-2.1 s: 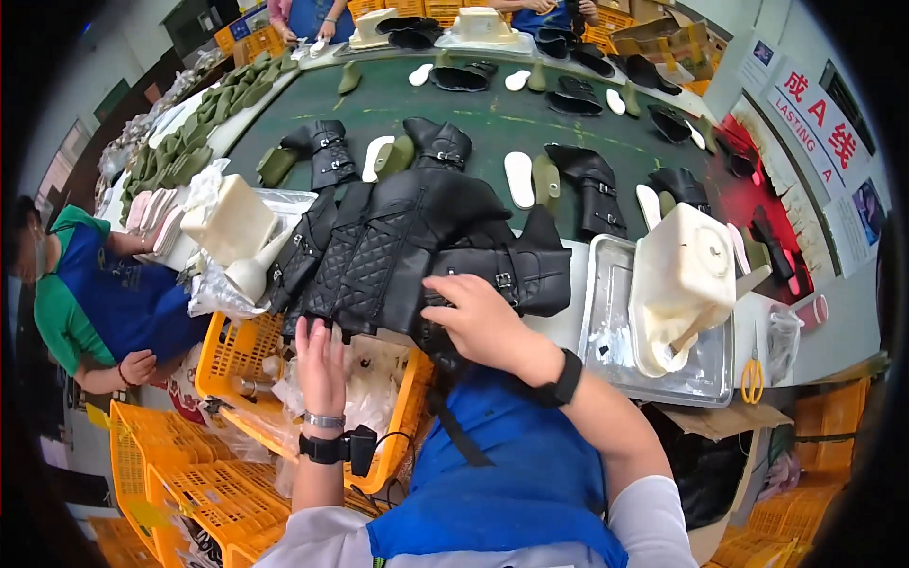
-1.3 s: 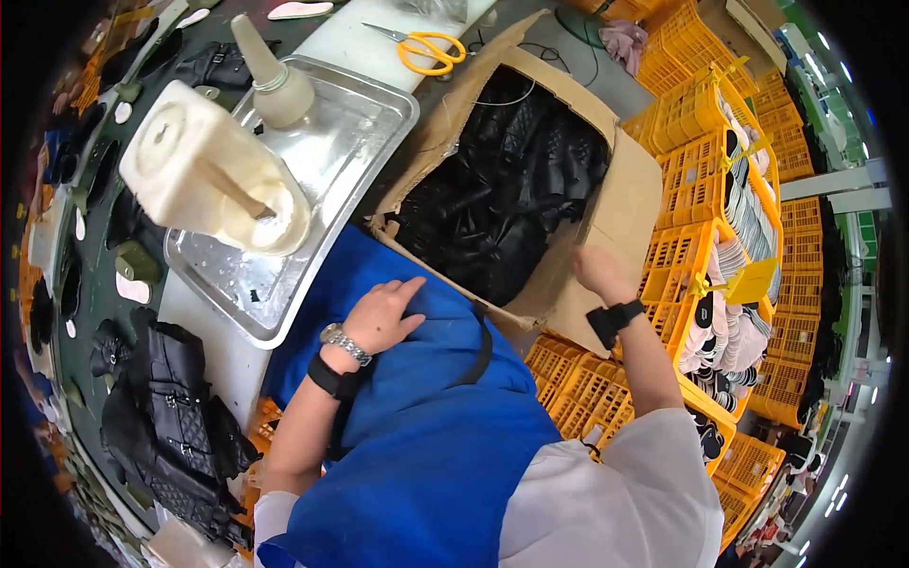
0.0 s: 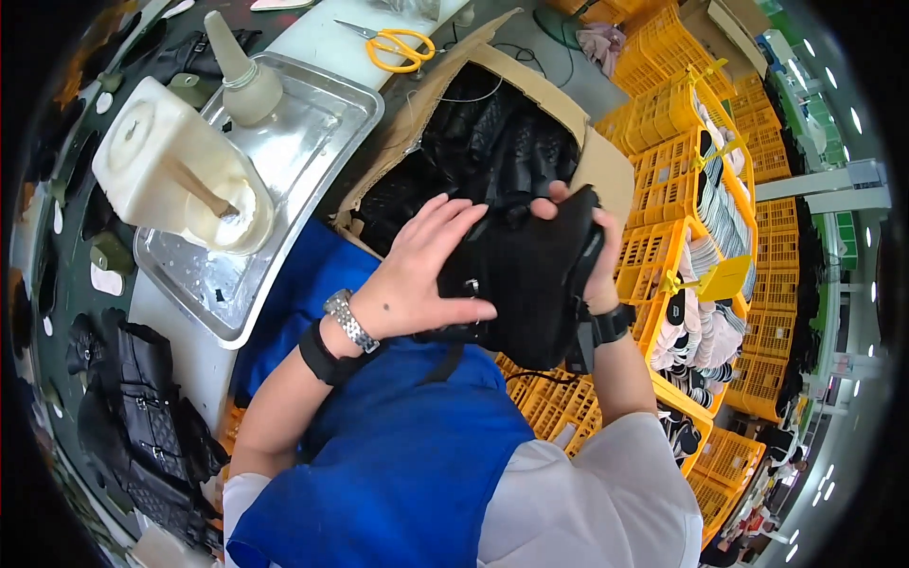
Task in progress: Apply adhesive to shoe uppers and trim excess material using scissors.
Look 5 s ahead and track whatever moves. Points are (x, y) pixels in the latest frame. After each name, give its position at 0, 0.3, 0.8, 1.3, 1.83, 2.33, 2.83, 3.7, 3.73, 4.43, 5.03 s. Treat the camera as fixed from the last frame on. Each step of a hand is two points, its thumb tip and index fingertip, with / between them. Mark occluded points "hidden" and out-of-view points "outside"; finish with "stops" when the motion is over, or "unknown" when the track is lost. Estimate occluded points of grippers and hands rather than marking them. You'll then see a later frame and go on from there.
yellow-handled scissors: (386, 45) (386, 45) (386, 45) (386, 42) (519, 63) (521, 317) (502, 313) (496, 321) (498, 316) (527, 258) (506, 234)
black leather boot upper: (514, 281) (451, 276) (390, 300) (383, 321) (367, 325) (400, 308) (402, 319) (411, 320) (411, 321) (333, 368) hidden
left hand: (482, 315)/(479, 213) (471, 334)/(479, 252) (387, 264)/(372, 194) (399, 307)/(399, 226) (367, 286)/(355, 240) (373, 270)/(383, 239) (390, 278)/(406, 251) (400, 286)/(416, 256) (399, 286)/(416, 256) (354, 348)/(350, 268) unknown
right hand: (598, 209)/(560, 188) (542, 201)/(519, 195) (520, 215)/(505, 204) (409, 56)/(399, 38) (518, 111)/(518, 61) (510, 336)/(499, 296) (497, 329)/(482, 292) (488, 335)/(481, 300) (490, 333)/(483, 298) (511, 266)/(508, 251) (491, 234)/(489, 216)

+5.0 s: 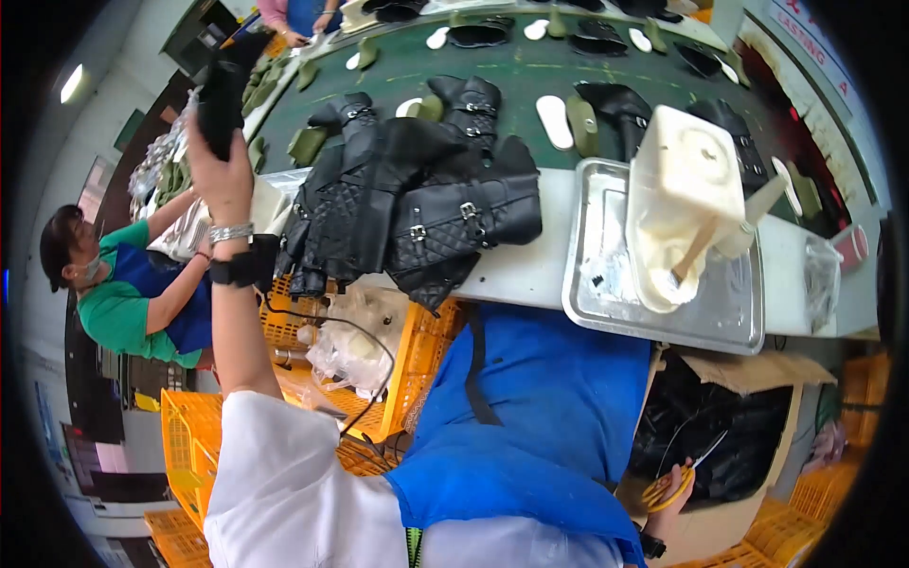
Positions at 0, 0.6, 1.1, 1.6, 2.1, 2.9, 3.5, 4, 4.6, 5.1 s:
yellow-handled scissors: (682, 477) (692, 475) (715, 503) (722, 463) (706, 522) (725, 525) (669, 507) (660, 528) (655, 521) (646, 525)
black leather boot upper: (224, 97) (318, 218) (417, 255) (417, 255) hidden hidden hidden hidden hidden hidden
black leather boot upper: hidden hidden hidden hidden (689, 480) (636, 481) (617, 471) (642, 421) (636, 428) (638, 429)
left hand: (241, 128)/(194, 110) (316, 159)/(303, 135) (620, 475)/(653, 470) (601, 428)/(630, 416) (648, 435)/(688, 426) (682, 468)/(667, 472) (582, 476)/(625, 459) (624, 405)/(655, 415) (615, 405)/(644, 421) (618, 406)/(650, 422)
right hand: (678, 466)/(689, 457) (692, 460)/(696, 459) (716, 487)/(726, 493) (715, 462)/(730, 465) (709, 509)/(714, 509) (726, 513)/(738, 507) (664, 490)/(676, 491) (645, 529)/(676, 509) (643, 527)/(669, 503) (632, 527)/(662, 506)

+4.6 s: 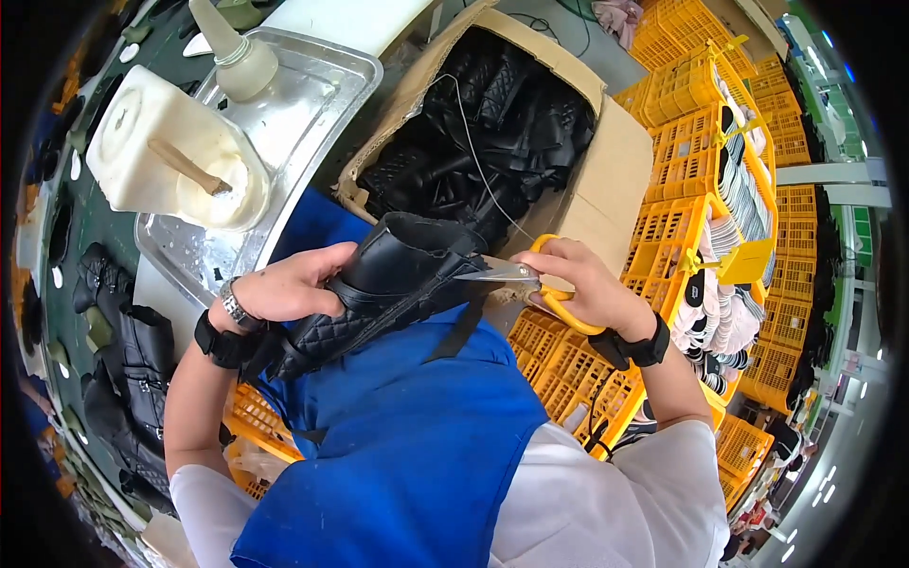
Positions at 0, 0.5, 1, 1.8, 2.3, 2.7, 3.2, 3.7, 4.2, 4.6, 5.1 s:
yellow-handled scissors: (537, 280) (536, 292) (527, 283) (523, 293) (524, 300) (519, 301) (519, 301) (516, 299) (559, 241) (557, 195) (514, 77)
black leather boot upper: (381, 287) (381, 287) (381, 290) (378, 293) (378, 296) (379, 302) (376, 299) (377, 299) (373, 297) (210, 282) (116, 454)
left hand: (334, 315)/(379, 271) (335, 313)/(381, 266) (334, 316)/(380, 272) (339, 318)/(381, 271) (337, 319)/(380, 274) (338, 326)/(379, 284) (334, 323)/(379, 273) (337, 322)/(378, 276) (331, 321)/(368, 276) (185, 398)/(153, 324) (118, 495)/(99, 471)
right hand: (539, 293)/(517, 259) (532, 306)/(518, 267) (528, 293)/(509, 261) (516, 306)/(499, 269) (523, 312)/(501, 281) (513, 318)/(494, 279) (517, 322)/(491, 281) (516, 320)/(494, 281) (538, 263)/(535, 223) (549, 199)/(550, 172) (493, 85)/(498, 52)

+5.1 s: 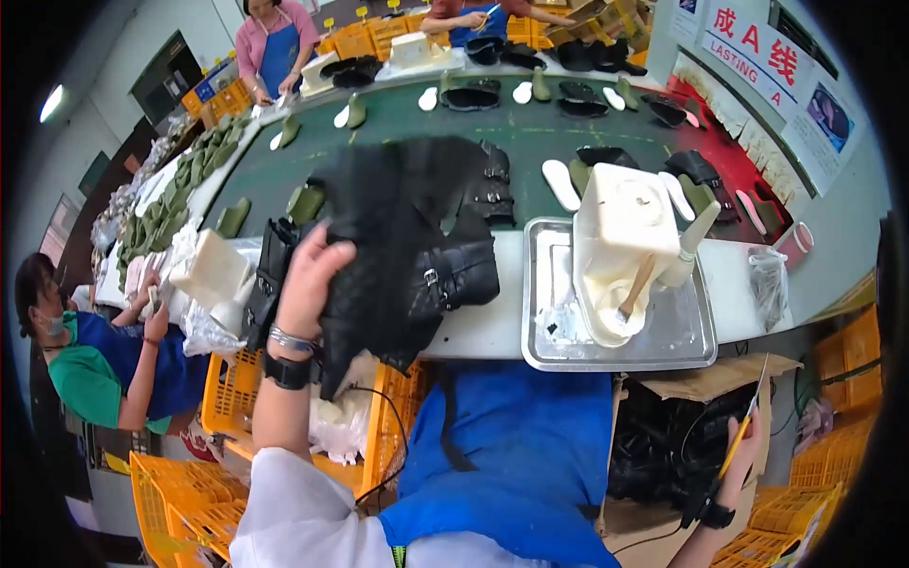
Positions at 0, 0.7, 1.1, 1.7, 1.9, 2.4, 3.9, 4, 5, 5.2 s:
yellow-handled scissors: (743, 426) (750, 347) (741, 310) (732, 320) stops
black leather boot upper: (386, 248) (416, 257) (412, 257) stops
black leather boot upper: hidden hidden hidden hidden hidden (621, 446) (702, 473) (700, 475) (708, 462) (674, 456)
left hand: (349, 248)/(360, 220) (402, 306)/(414, 258) unknown
right hand: (733, 421)/(751, 406) (748, 346)/(754, 334) (739, 312)/(746, 308) (766, 342)/(771, 329) (693, 453)/(687, 456) (597, 446)/(609, 439) (727, 493)/(720, 469) (729, 494)/(720, 469) (709, 514)/(702, 507) (703, 507)/(720, 494)

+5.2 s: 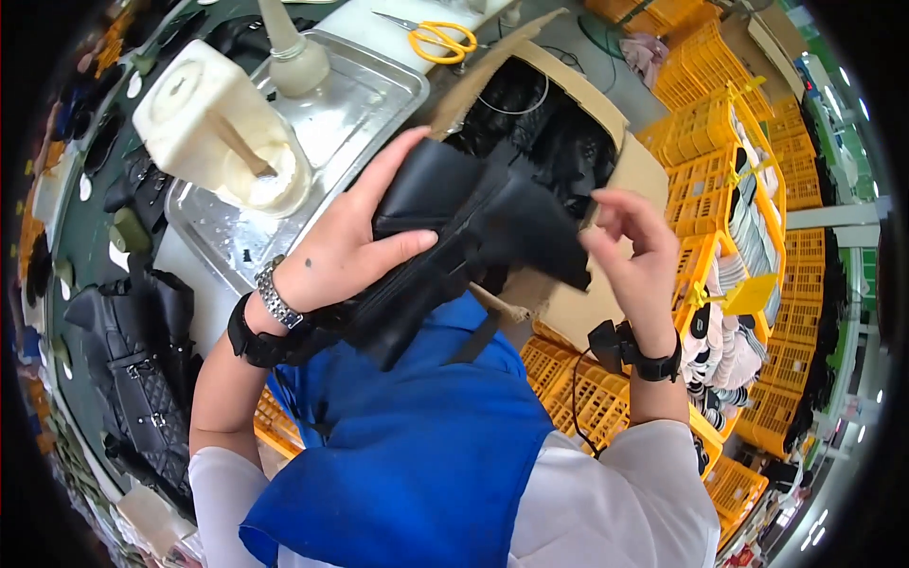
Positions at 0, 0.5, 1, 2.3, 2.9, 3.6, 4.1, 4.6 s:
yellow-handled scissors: (430, 37) (430, 37) (415, 43) (540, 293) (520, 301) (516, 304) (512, 304) (561, 231)
black leather boot upper: (447, 241) (430, 273) (442, 279) (417, 271) (419, 279) (419, 286) (419, 290) (398, 294)
left hand: (427, 237)/(418, 120) (432, 253)/(427, 190) (453, 257)/(445, 204) (408, 256)/(415, 192) (415, 270)/(426, 203) (417, 280)/(429, 212) (418, 280)/(430, 212) (400, 282)/(406, 224)
right hand: (574, 236)/(579, 205) (516, 123)/(504, 124) (444, 56)/(431, 32) (535, 313)/(532, 278) (512, 320)/(500, 289) (506, 328)/(493, 290) (501, 324)/(490, 287) (542, 249)/(544, 221)

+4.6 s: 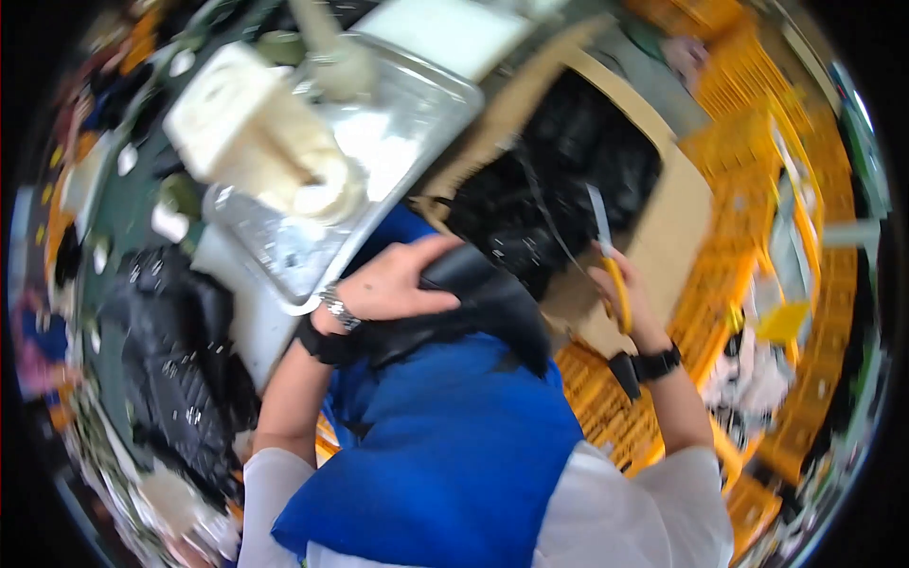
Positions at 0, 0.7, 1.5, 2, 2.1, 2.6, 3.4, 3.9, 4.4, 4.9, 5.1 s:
yellow-handled scissors: (611, 260) (603, 148) (502, 69) (506, 44) (509, 51) (518, 58) stops
black leather boot upper: (447, 312) (77, 482) (142, 433) (152, 439) stops
black leather boot upper: hidden hidden hidden hidden hidden hidden (501, 244) (566, 276) (562, 271) (565, 268) (593, 265)
right hand: (590, 275)/(595, 247) (603, 132)/(598, 108) (512, 82)/(511, 53) (506, 54)/(505, 30) (520, 65)/(505, 38) (527, 225)/(520, 228) (489, 208)/(487, 213) (583, 279)/(590, 260) (577, 271)/(586, 259) (613, 258)/(614, 261) (655, 241)/(654, 243)

